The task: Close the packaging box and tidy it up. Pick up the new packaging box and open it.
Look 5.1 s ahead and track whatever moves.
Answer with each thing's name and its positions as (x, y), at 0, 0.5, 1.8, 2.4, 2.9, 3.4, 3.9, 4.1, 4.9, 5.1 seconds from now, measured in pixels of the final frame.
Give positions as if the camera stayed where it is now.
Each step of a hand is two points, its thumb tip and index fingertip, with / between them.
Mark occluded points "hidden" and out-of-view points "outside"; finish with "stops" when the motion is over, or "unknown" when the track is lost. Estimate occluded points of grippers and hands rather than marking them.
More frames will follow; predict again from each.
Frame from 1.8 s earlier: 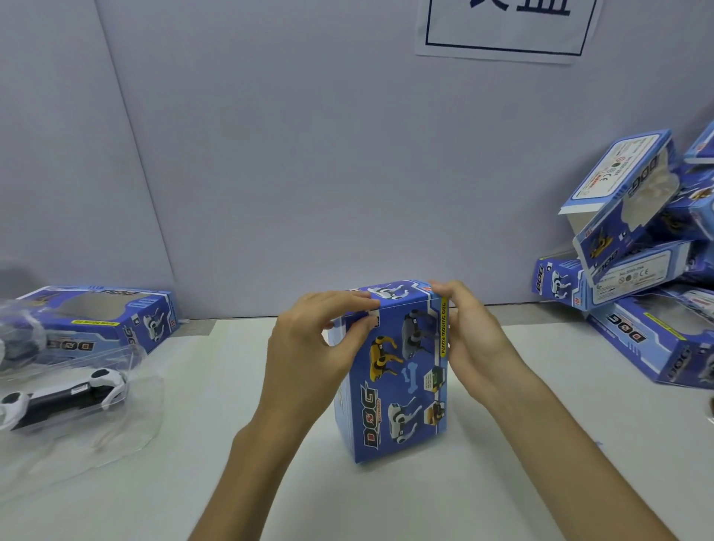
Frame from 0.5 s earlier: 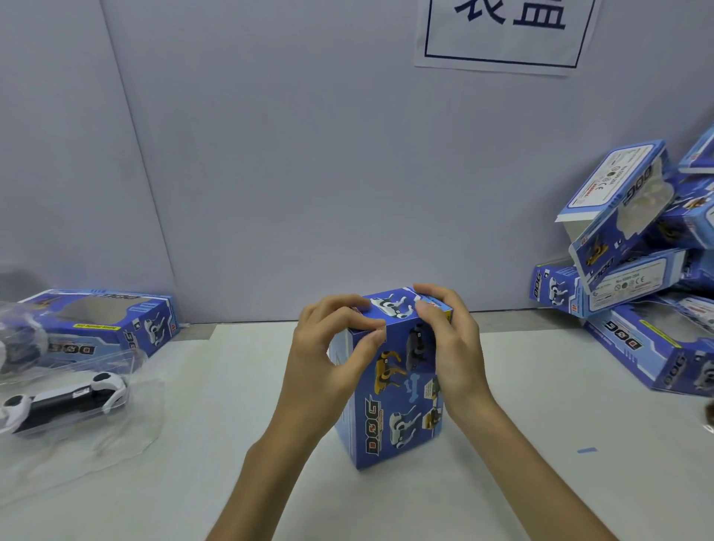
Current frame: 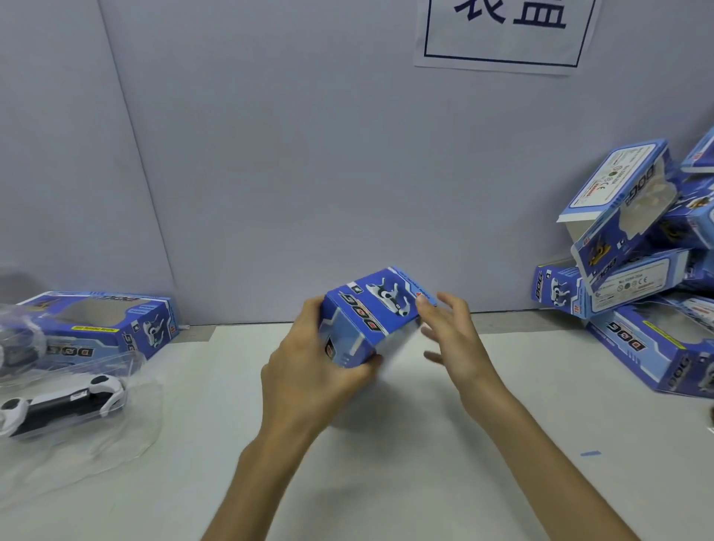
blue DOG toy box: (370, 318) (401, 326) (608, 218) hidden hidden hidden hidden hidden hidden hidden
blue DOG toy box: (98, 328) (98, 328) (98, 328) (98, 328) (98, 328) (98, 328) (98, 328) (98, 328) (109, 310) (94, 291)
toy robot dog in clear plastic tray: hidden hidden hidden (146, 521) (146, 521) (306, 379) (405, 364) (416, 363) (407, 360) (407, 359)
left hand: (388, 356)/(342, 303) (363, 329)/(335, 295) unknown
right hand: (415, 298)/(427, 292) (455, 311)/(436, 290) (648, 258)/(673, 284) (549, 301)/(536, 286) outside/(123, 512) (327, 404)/(338, 401) (436, 383)/(432, 385) (451, 375)/(441, 379) (437, 369)/(429, 375) (440, 367)/(430, 372)

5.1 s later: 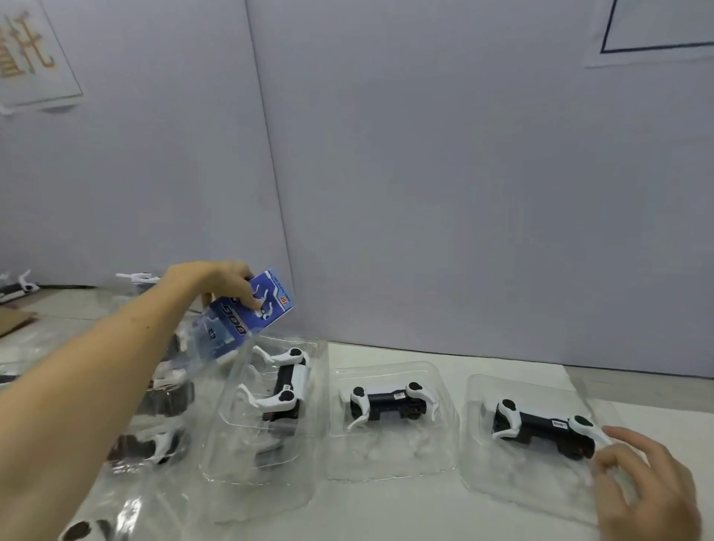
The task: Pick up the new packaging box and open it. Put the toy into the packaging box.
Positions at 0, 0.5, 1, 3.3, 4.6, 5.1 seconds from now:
blue DOG toy box: (236, 316) (315, 240) outside outside outside outside
toy robot dog in clear plastic tray: (541, 433) (543, 435) (678, 540) (485, 479) (484, 504) (530, 476)
left hand: (254, 309)/(249, 301) (271, 302)/(365, 194) outside outside outside outside
right hand: (597, 466)/(578, 464) (587, 483)/(591, 473) outside outside (478, 503)/outside (652, 485)/(612, 503)

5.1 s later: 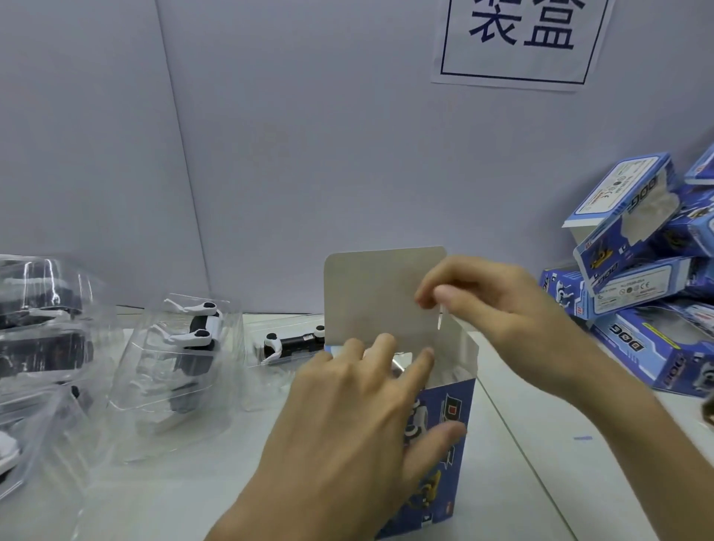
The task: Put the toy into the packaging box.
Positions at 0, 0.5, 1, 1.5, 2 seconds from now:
blue DOG toy box: (422, 446) (443, 425) (446, 421) (447, 417) (444, 406)
toy robot dog in clear plastic tray: (402, 361) (388, 352) (379, 353) (376, 354) (372, 350)
left hand: (469, 438)/(428, 394) (487, 442)/(430, 357) (503, 524)/(431, 428) (463, 452)/(458, 346) (450, 438)/(456, 346)
right hand: (435, 289)/(419, 306) (470, 363)/(428, 355) (446, 356)/(436, 337) (401, 167)/(371, 217) (336, 252)/(376, 303)

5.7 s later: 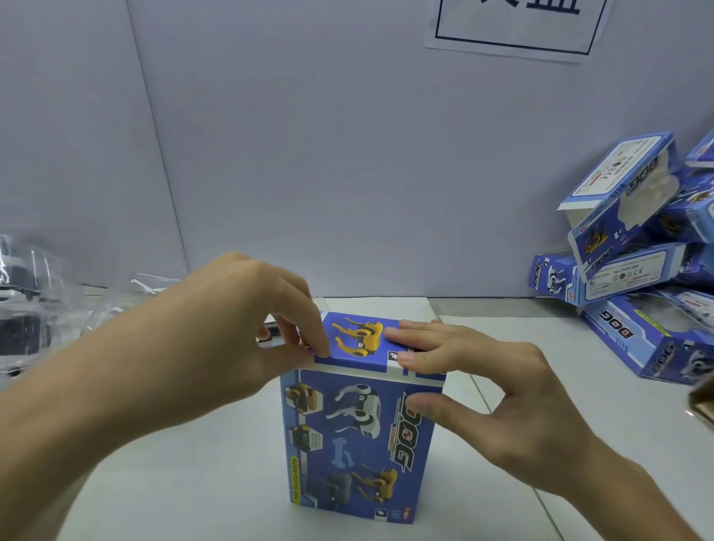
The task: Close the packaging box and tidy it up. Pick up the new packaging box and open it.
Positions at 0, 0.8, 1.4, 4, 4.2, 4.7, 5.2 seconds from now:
blue DOG toy box: (359, 424) (366, 413) (360, 420) outside hidden hidden hidden
left hand: (316, 370)/(335, 368) (330, 386)/(354, 361) (323, 383)/(341, 365) unknown
right hand: (416, 401)/(402, 356) (434, 371)/(418, 341) (384, 376)/(363, 348) (623, 351)/(644, 330) unknown

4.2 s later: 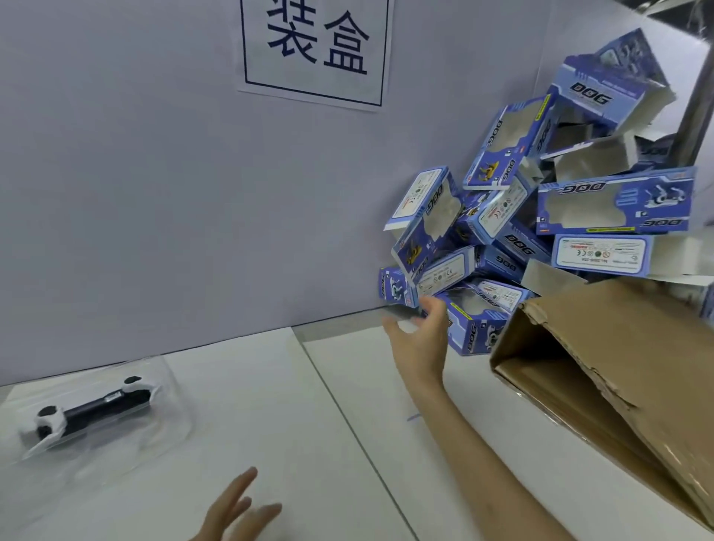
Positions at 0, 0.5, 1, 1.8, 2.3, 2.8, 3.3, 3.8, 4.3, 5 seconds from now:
blue DOG toy box: (424, 220) hidden hidden (88, 484) (87, 434) (114, 428) (128, 423) (8, 418) outside outside
toy robot dog in clear plastic tray: (96, 414) (96, 414) (96, 414) (96, 414) (96, 414) (96, 414) (96, 414) (117, 421) (138, 428) (243, 292)

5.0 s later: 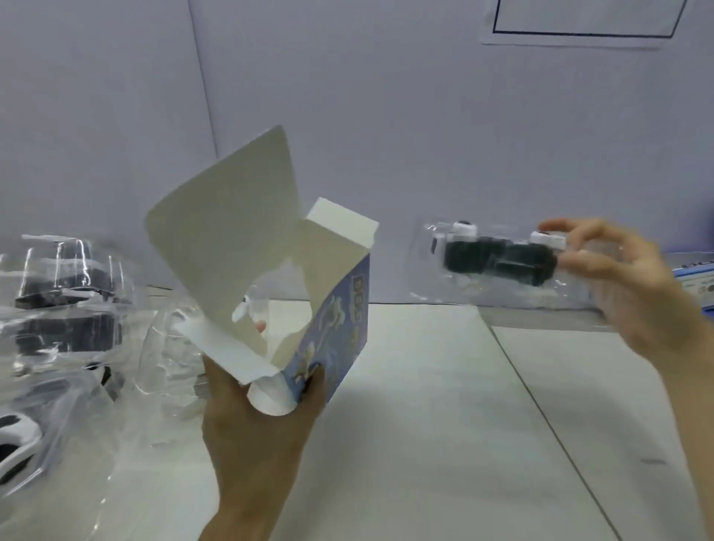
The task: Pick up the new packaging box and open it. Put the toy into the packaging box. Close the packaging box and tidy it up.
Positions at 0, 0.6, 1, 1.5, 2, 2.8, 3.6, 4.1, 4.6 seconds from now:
blue DOG toy box: (299, 318) (323, 345) (331, 365) (336, 359) (409, 408) (432, 436) (440, 428) (472, 396) (479, 403)
toy robot dog in clear plastic tray: (500, 260) (475, 264) (446, 303) (385, 314) (400, 344) (408, 376) (425, 346) (431, 325) (430, 327)
left hand: (328, 380)/(260, 324) (338, 392)/(269, 315) (347, 412)/(305, 328) (366, 401)/(300, 323) (412, 434)/(364, 376) (427, 449)/(360, 336) (408, 447)/(414, 396) (420, 364)/(450, 306) unknown
right hand: (562, 258)/(575, 255) (557, 289)/(557, 279) (482, 299)/(488, 278) (486, 235)/(464, 223) (520, 209)/(507, 211) (377, 344)/(414, 374) (451, 303)/(460, 282) (457, 329)/(478, 304) (464, 313)/(467, 310)

